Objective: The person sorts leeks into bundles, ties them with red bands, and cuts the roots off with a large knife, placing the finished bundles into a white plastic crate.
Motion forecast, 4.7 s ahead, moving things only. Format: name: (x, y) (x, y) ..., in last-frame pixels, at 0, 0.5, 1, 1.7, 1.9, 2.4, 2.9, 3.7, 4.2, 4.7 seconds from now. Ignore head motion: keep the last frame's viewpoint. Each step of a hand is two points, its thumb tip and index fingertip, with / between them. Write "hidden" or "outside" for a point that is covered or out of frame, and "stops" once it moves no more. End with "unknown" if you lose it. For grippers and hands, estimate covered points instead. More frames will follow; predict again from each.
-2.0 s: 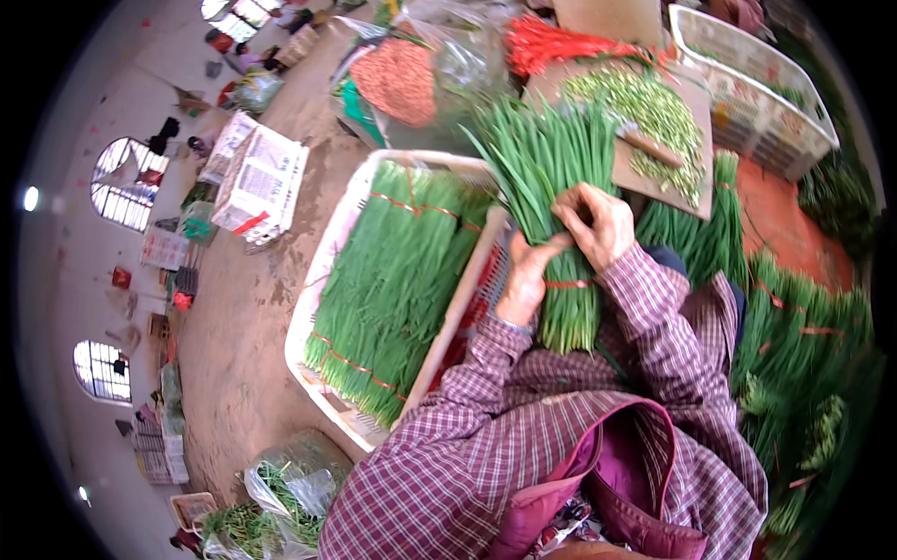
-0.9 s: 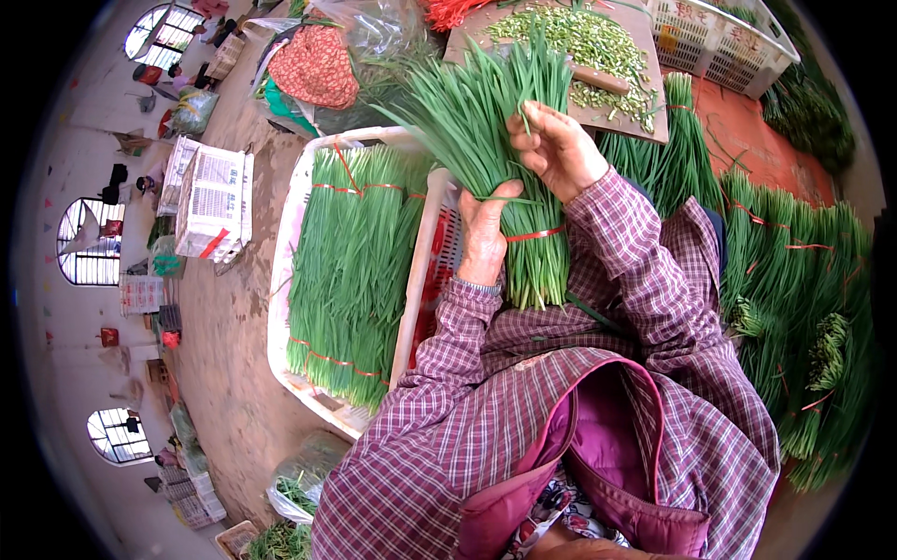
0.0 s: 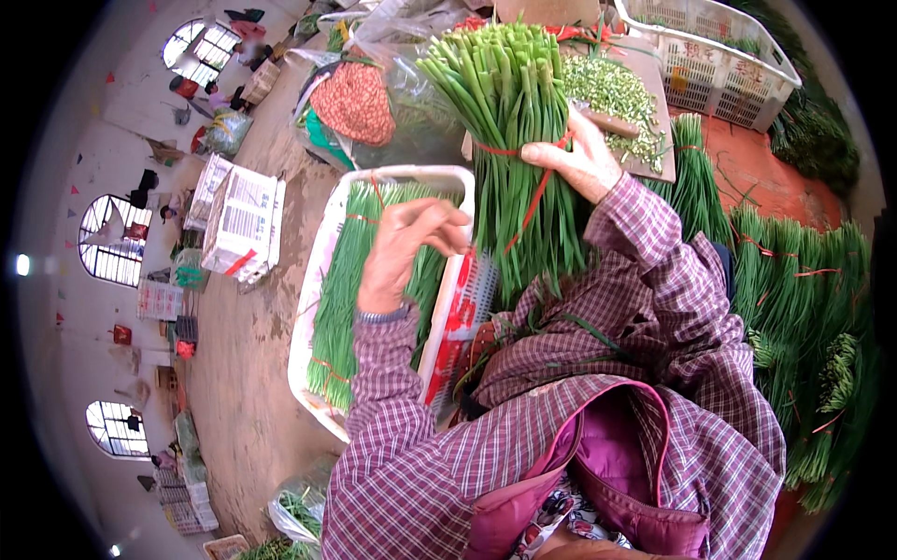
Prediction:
leek bundle tied with red band: (521, 154) (494, 207) (474, 249) (470, 278) (479, 290) (484, 293) (488, 297) stops
left hand: (441, 207)/(461, 216) (487, 217)/(487, 170) (482, 247)/(476, 196) (483, 280)/(484, 231) (485, 290)/(490, 247) (486, 291)/(497, 257) stops
right hand: (519, 153)/(524, 101) (508, 183)/(494, 154) (511, 159)/(511, 124) (511, 195)/(513, 178) (524, 178)/(525, 167) (523, 216)/(530, 199) (528, 222)/(527, 204) (521, 234)/(524, 220) (517, 230)/(521, 222) (523, 192)/(521, 164)

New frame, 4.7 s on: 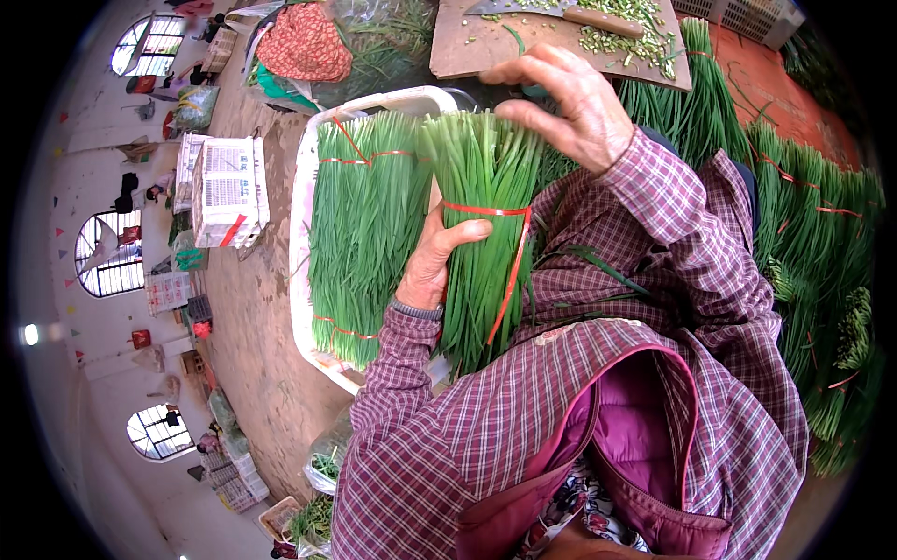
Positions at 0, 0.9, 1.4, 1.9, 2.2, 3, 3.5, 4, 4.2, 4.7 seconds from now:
leek bundle tied with red band: (485, 238) (492, 236) (487, 236) (494, 236) (498, 235) (495, 238) (510, 251) (458, 219) (476, 55) outside
left hand: (482, 230)/(483, 182) (489, 235)/(500, 192) (483, 225)/(491, 188) (500, 231)/(491, 184) (504, 229)/(493, 183) (493, 227)/(500, 182) (528, 242)/(541, 203) (453, 224)/(473, 166) (457, 273)/(436, 240) (443, 288)/(405, 265)
right hand: (503, 112)/(497, 79) (577, 2)/outside (531, 74)/(530, 60) (538, 146)/(536, 130) (534, 155)/(531, 144) (503, 152)/(479, 91) (532, 122)/(505, 49) (524, 127)/(444, 112) (606, 24)/outside outside

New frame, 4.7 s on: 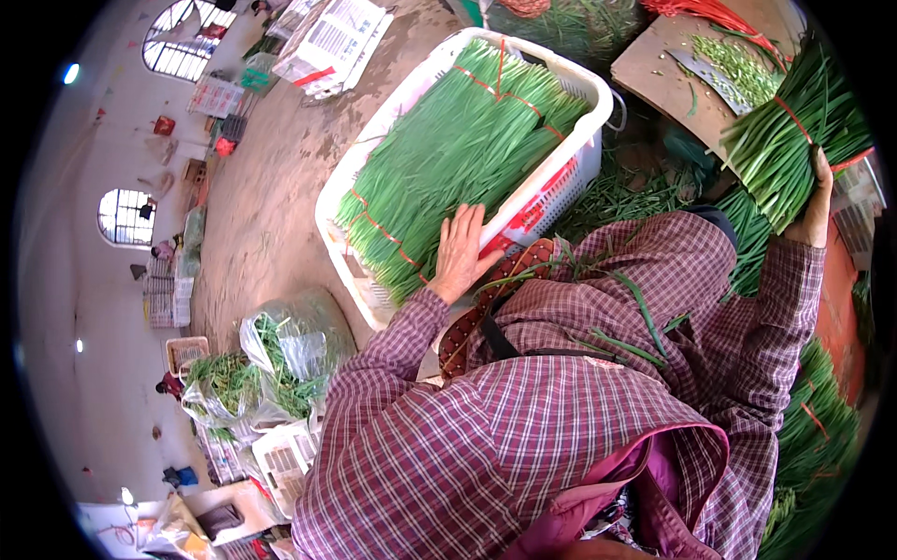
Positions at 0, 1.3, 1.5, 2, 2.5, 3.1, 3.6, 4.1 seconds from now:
leek bundle tied with red band: (802, 123) (385, 84) (399, 101) (438, 122) (436, 126) (437, 132) stops
left hand: (497, 249)/(480, 206) (481, 80)/(480, 96) (485, 80)/(484, 95) (494, 85)/(485, 90) (468, 68)/(463, 65) (474, 84)/(465, 78) (477, 94)/(457, 80) (473, 46)/(466, 43)
right hand: (813, 150)/(789, 131) (435, 49)/(396, 8) (442, 60)/(402, 36) (472, 89)/(450, 66) (474, 85)/(467, 65) (496, 100)/(491, 75) (504, 106)/(501, 82) (528, 152)/(526, 134)

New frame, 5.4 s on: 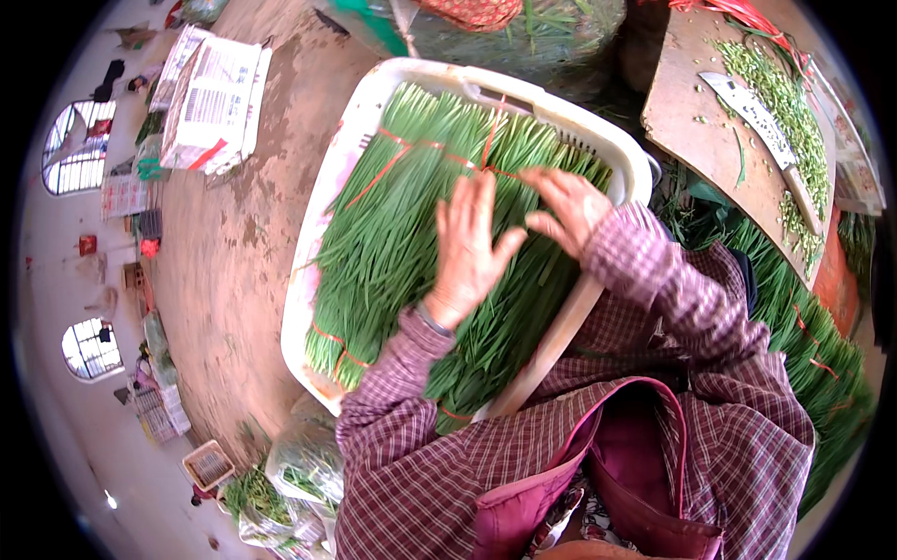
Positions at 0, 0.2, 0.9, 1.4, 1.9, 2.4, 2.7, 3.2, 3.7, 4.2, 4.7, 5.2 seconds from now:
left hand: (509, 224)/(474, 169) (524, 257)/(486, 211) (493, 279)/(469, 247) (307, 246)/(304, 237) (323, 238)/(326, 235) (343, 215)/(339, 213) (284, 231)/(288, 230) (404, 244)/(380, 226) (357, 249)/(357, 243) (356, 237)/(353, 232) (340, 251)/(335, 246) (379, 283)/(377, 277)
right hand: (526, 216)/(522, 174) (494, 152)/(503, 112) (507, 173)/(501, 130) (496, 301)/(495, 288) (502, 299)/(499, 291) (505, 299)/(503, 291) (502, 301)/(499, 293) (505, 298)/(502, 291) (503, 294)/(502, 286) (504, 292)/(503, 286) (504, 291)/(504, 283) (503, 281)/(503, 272)

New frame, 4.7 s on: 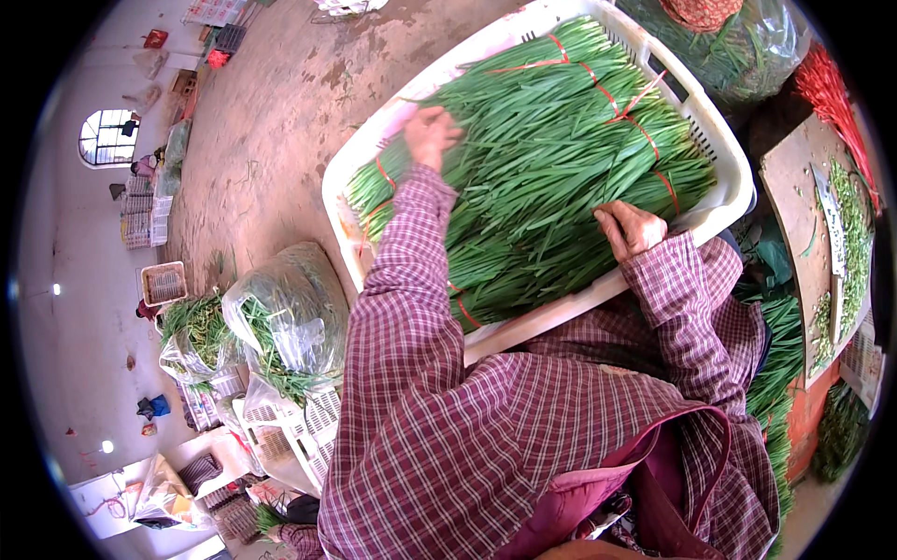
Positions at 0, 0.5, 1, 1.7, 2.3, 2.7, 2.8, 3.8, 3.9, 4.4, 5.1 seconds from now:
leek bundle tied with red band: hidden hidden hidden hidden hidden hidden hidden outside outside outside (821, 439)
left hand: (445, 115)/(439, 110) (477, 155)/(476, 150) (507, 148)/(503, 147) (497, 136)/(494, 137) (630, 342)/(622, 340) (764, 363)/(768, 363) (770, 387)/(775, 384) (796, 374)/(793, 365) (794, 376)/(791, 367) (788, 438)/(789, 430) (776, 438)/(808, 397)
right hand: (601, 217)/(602, 212) (604, 209)/(606, 202) (602, 208)/(606, 203) (600, 199)/(604, 195) (631, 261)/(634, 241) (729, 415)/(733, 408) (695, 382)/(695, 379) outside outside outside (801, 496)/(817, 455)

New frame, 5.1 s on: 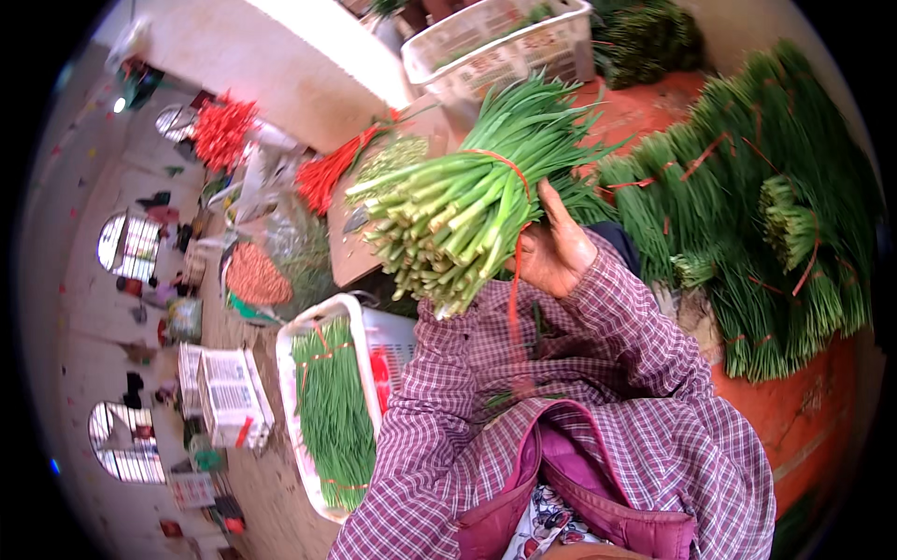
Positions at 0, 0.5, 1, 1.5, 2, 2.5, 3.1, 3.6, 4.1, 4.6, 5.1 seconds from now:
leek bundle tied with red band: (484, 189) (288, 280) (346, 299) (332, 309) (332, 311) (332, 309) (332, 303) (310, 279) (307, 311) (319, 340) (331, 337)
large knife with wooden handle: (384, 210) (382, 210) (405, 176) (382, 216) (393, 225) (384, 221) (391, 224) (389, 209) stops
left hand: (501, 259)/(480, 216) (308, 274)/(272, 242) (378, 264)/(340, 232) (390, 248)/(357, 231) (389, 246)/(363, 238) (390, 248)/(365, 237) (387, 245)/(360, 233) (311, 243)/(283, 234) (342, 393)/(309, 369) (327, 371)/(314, 359) (335, 366)/(317, 360)
right hand: (540, 176)/(481, 195) (406, 220)/(398, 203) (418, 191)/(424, 180) (416, 238)/(416, 223) (425, 244)/(429, 229) (406, 234)/(411, 221) (413, 229)/(415, 217) (366, 256)/(381, 273) (326, 328)/(325, 285) (345, 342)/(348, 309) (362, 334)/(363, 317)

